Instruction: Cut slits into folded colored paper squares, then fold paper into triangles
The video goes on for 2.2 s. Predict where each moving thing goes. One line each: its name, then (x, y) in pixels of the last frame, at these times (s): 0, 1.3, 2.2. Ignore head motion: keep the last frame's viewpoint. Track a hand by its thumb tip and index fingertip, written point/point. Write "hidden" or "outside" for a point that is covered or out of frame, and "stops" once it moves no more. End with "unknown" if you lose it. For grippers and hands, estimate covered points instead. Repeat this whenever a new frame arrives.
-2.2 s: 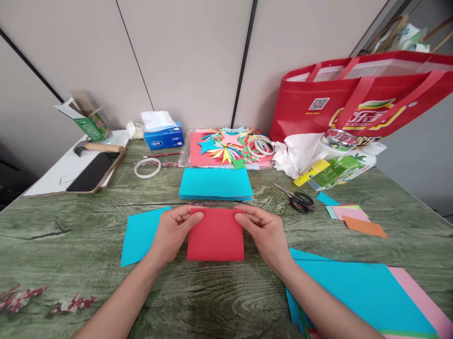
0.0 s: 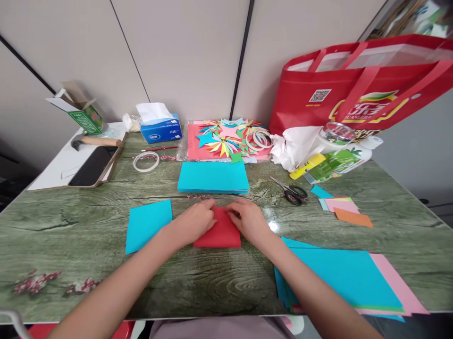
left hand: (216, 220)/(212, 224) (223, 258)/(223, 224) (204, 258)/(223, 231)
right hand: (230, 213)/(224, 213) (218, 250)/(219, 253) (232, 255)/(235, 256)

